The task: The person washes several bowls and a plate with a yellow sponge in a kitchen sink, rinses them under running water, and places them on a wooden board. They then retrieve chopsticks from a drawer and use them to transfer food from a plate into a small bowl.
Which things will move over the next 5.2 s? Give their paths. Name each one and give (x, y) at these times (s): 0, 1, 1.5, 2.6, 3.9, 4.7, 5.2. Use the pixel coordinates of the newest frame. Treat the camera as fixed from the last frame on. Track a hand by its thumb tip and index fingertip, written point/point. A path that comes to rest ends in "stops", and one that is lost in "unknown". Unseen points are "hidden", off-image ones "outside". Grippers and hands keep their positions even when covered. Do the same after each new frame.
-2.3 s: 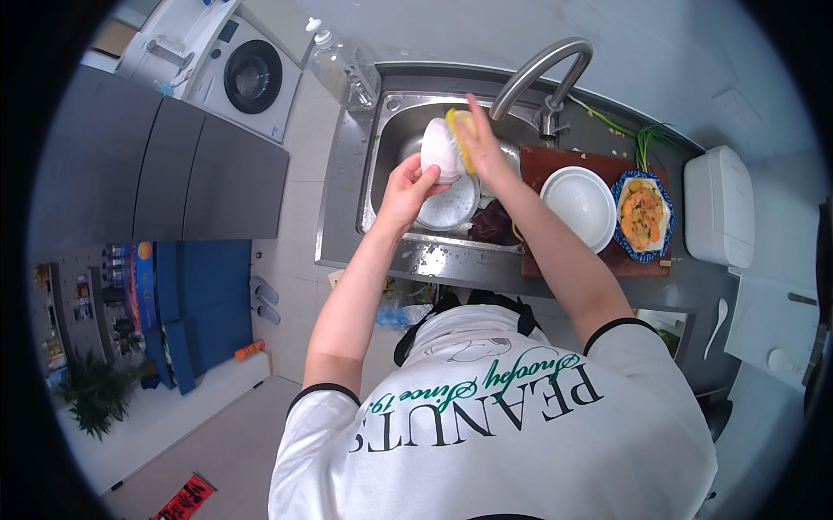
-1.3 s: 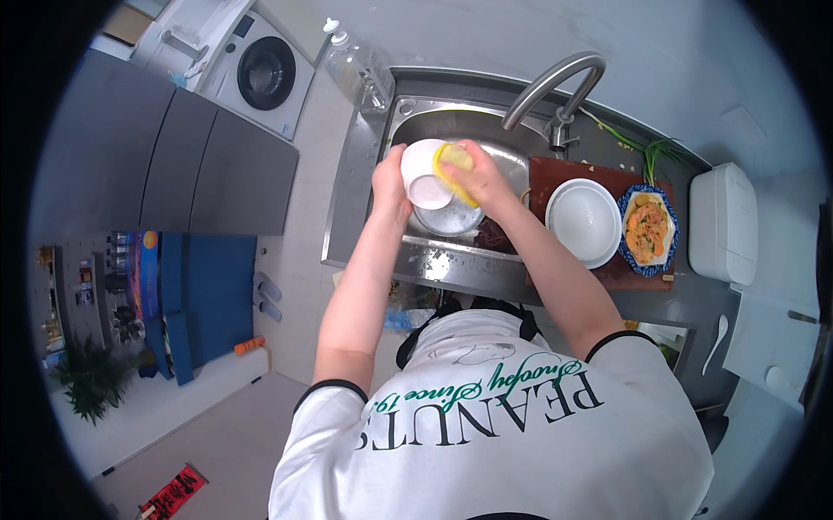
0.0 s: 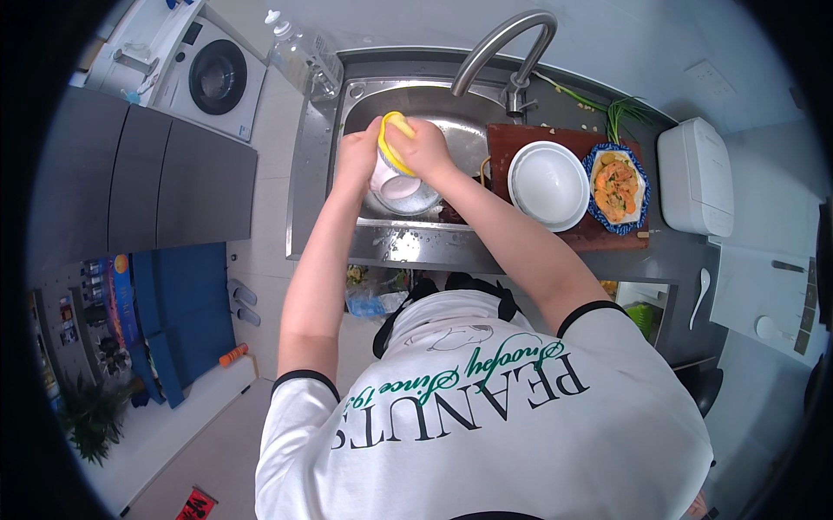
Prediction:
small pale pink bowl: (392, 169) (390, 147) (398, 151) (381, 139) (380, 154) (395, 155) (384, 144)
round yellow sponge: (397, 142) (417, 122) (418, 128) (418, 133) (405, 154) (416, 127) (424, 136)
left hand: (371, 119)/(386, 136) (357, 117)/(377, 117) (360, 128)/(378, 133) (356, 141)/(377, 117) (356, 127)/(373, 121) (360, 131)/(378, 128) (359, 142)/(381, 123)
right hand: (390, 125)/(393, 132) (410, 103)/(400, 108) (411, 106)/(403, 114) (406, 119)/(403, 118) (394, 129)/(392, 130) (401, 109)/(400, 118) (414, 120)/(412, 120)

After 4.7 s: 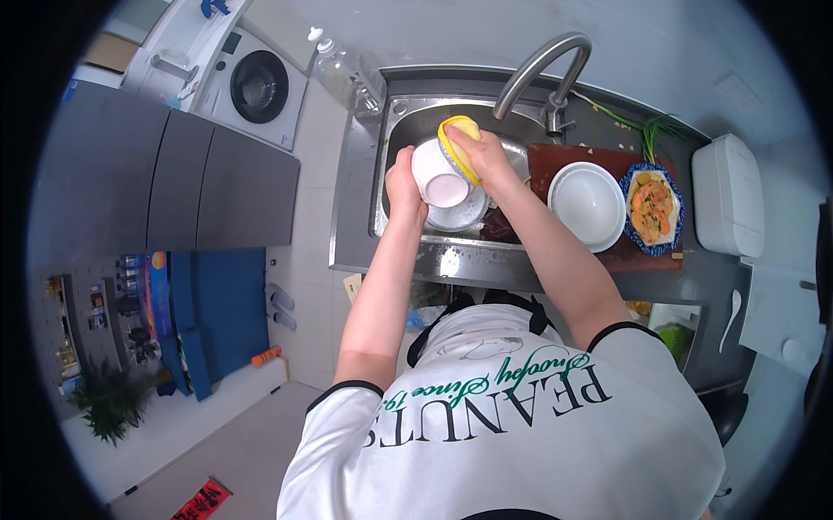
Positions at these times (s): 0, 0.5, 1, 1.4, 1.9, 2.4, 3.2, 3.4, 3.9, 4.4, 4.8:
small pale pink bowl: (439, 173) (428, 162) (436, 175) (429, 157) (434, 163) (418, 155) (410, 158) (407, 156) (409, 154) (414, 153) (425, 175)
round yellow sponge: (459, 147) (467, 157) (458, 152) (472, 135) (453, 135) (438, 170) (428, 180) (430, 163) (432, 165) (438, 163) (451, 169)
left hand: (405, 149)/(422, 146) (403, 159)/(425, 142) (410, 141)/(429, 148) (399, 138)/(419, 130) (396, 131)/(419, 137) (390, 152)/(407, 141) (383, 162)/(401, 149) (380, 158)/(395, 144) (383, 157)/(400, 143) (390, 157)/(406, 139) (409, 144)/(424, 147)
right hand: (445, 129)/(444, 137) (457, 141)/(455, 140) (445, 131)/(450, 149) (466, 117)/(451, 122) (441, 123)/(439, 125) (419, 159)/(434, 125) (423, 160)/(427, 130) (416, 156)/(424, 122) (417, 158)/(426, 123) (439, 140)/(440, 123) (431, 160)/(430, 139)

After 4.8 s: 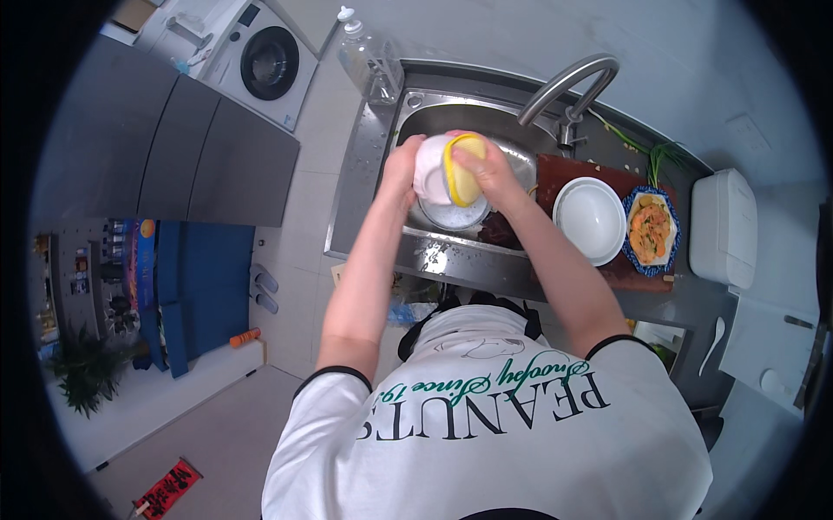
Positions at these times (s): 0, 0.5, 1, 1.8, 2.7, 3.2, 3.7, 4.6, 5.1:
small pale pink bowl: (436, 170) (430, 142) (454, 174) (457, 158) (451, 158) (468, 185) (498, 164) (500, 150) (478, 132)
round yellow sponge: (465, 168) (452, 160) (453, 212) (465, 173) (472, 166) (536, 157) (569, 143) (581, 137) (544, 97)
curved steel faucet: (581, 70) (581, 70) (581, 70) (581, 70) (581, 70) (581, 70) (581, 70) (576, 62) (591, 52)
left hand: (424, 138)/(438, 142) (413, 144)/(433, 128) (437, 170)/(456, 171) (443, 177)/(433, 141) (449, 181)/(432, 151) (457, 195)/(459, 178) (482, 167)/(484, 161) (484, 158)/(485, 151) (465, 146)/(467, 131)
right hand: (447, 156)/(447, 135) (446, 139)/(456, 124) (446, 205)/(452, 188) (451, 167)/(459, 159) (464, 163)/(470, 169) (545, 156)/(547, 152) (580, 145)/(579, 145) (582, 130)/(587, 128) (541, 70)/(536, 78)

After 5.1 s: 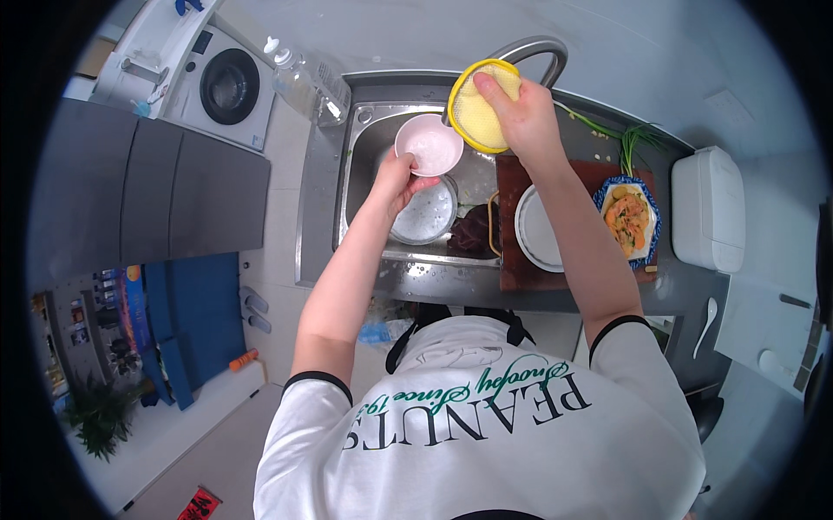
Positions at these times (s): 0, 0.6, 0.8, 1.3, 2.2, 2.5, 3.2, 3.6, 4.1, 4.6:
small pale pink bowl: (428, 144) (425, 130) (428, 135) (429, 136) (426, 168) (415, 139) (416, 144) (431, 162) (435, 155) (429, 146)
round yellow sponge: (484, 105) (510, 105) (552, 150) (545, 158) (434, 154) (437, 151) (433, 165) (447, 150) (533, 151) (524, 137)
curved steel faucet: (531, 47) (509, 33) (523, 39) (525, 42) (534, 54) (534, 54) (534, 54) (534, 54) (528, 47) (524, 43)
left hand: (415, 161)/(418, 144) (414, 142)/(414, 131) (416, 143)/(417, 135) (416, 141)/(416, 136) (416, 147)/(421, 147) (418, 150)/(398, 131) (409, 153)/(401, 143) (421, 149)/(423, 156) (420, 154)/(430, 158) (416, 153)/(416, 141)
right hand: (475, 77)/(474, 84) (496, 89)/(504, 94) (539, 134)/(551, 136) (540, 144)/(547, 140) (434, 163)/(438, 157) (426, 157)/(426, 154) (418, 167)/(420, 167) (454, 156)/(457, 151) (547, 154)/(547, 154) (536, 143)/(538, 140)

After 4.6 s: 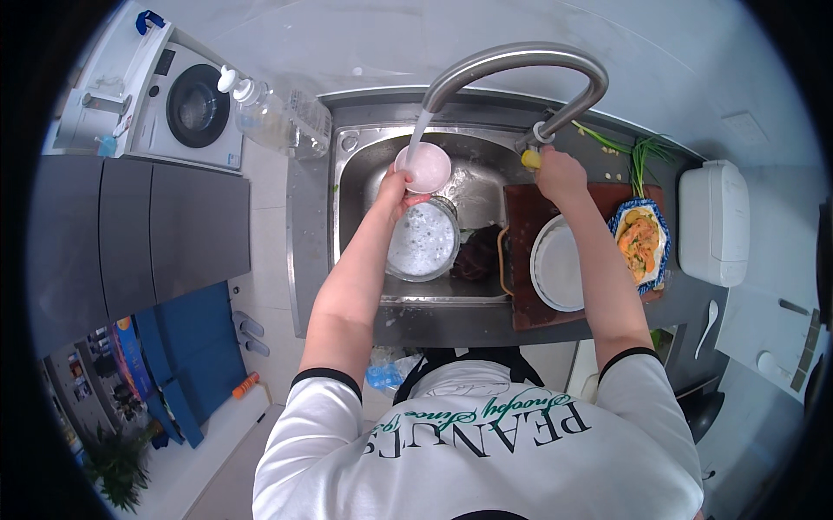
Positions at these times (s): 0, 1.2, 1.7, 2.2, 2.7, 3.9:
small pale pink bowl: (423, 168) (420, 169) (422, 176) (425, 181) (442, 163) (422, 163)
round yellow sponge: (531, 159) (491, 157) (425, 168) (437, 179) (452, 189) (433, 171)
left hand: (410, 178)/(408, 161) (404, 174)/(406, 161) (410, 169)/(412, 157) (415, 165)/(419, 163) (428, 169)/(430, 153) (412, 170)/(408, 147)
right hand: (545, 166)/(546, 160) (489, 173)/(498, 148) (428, 170)/(434, 142) (427, 181)/(440, 177) (447, 178)/(457, 171) (418, 171)/(426, 166)

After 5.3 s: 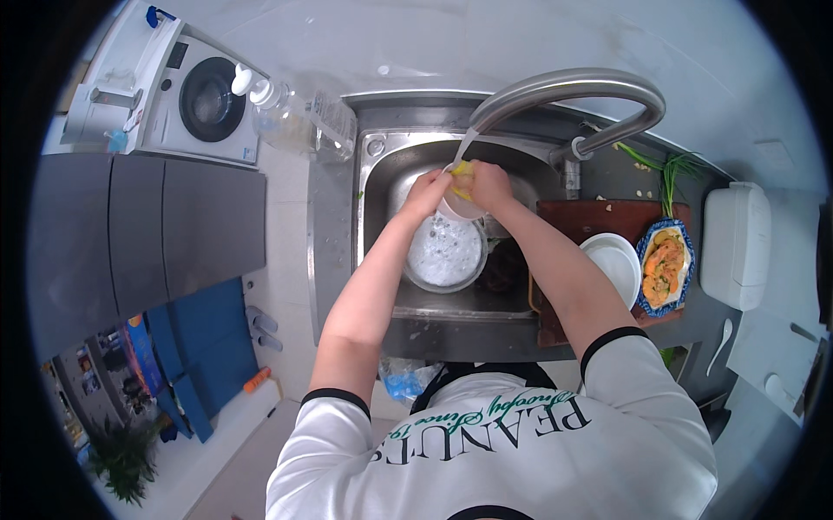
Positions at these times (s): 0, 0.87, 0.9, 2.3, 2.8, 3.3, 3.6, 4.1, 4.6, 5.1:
small pale pink bowl: (461, 196) (461, 189) (460, 185) (447, 166) (442, 172) (447, 190) (446, 179) (461, 176) (443, 168) (445, 168)
left hand: (451, 179)/(450, 176) (449, 176)/(454, 184) (446, 175)/(453, 179) (455, 178)/(437, 152) (443, 175)/(431, 160) (429, 177)/(436, 162) (445, 178)/(447, 175) (450, 184)/(445, 164) (439, 182)/(418, 158) (445, 178)/(431, 163)
right hand: (458, 178)/(470, 176) (456, 179)/(464, 170) (460, 177)/(467, 170) (453, 166)/(460, 159) (447, 169)/(451, 157) (453, 176)/(461, 161) (461, 178)/(465, 154) (465, 187)/(480, 168) (444, 183)/(447, 187) (450, 178)/(459, 177)

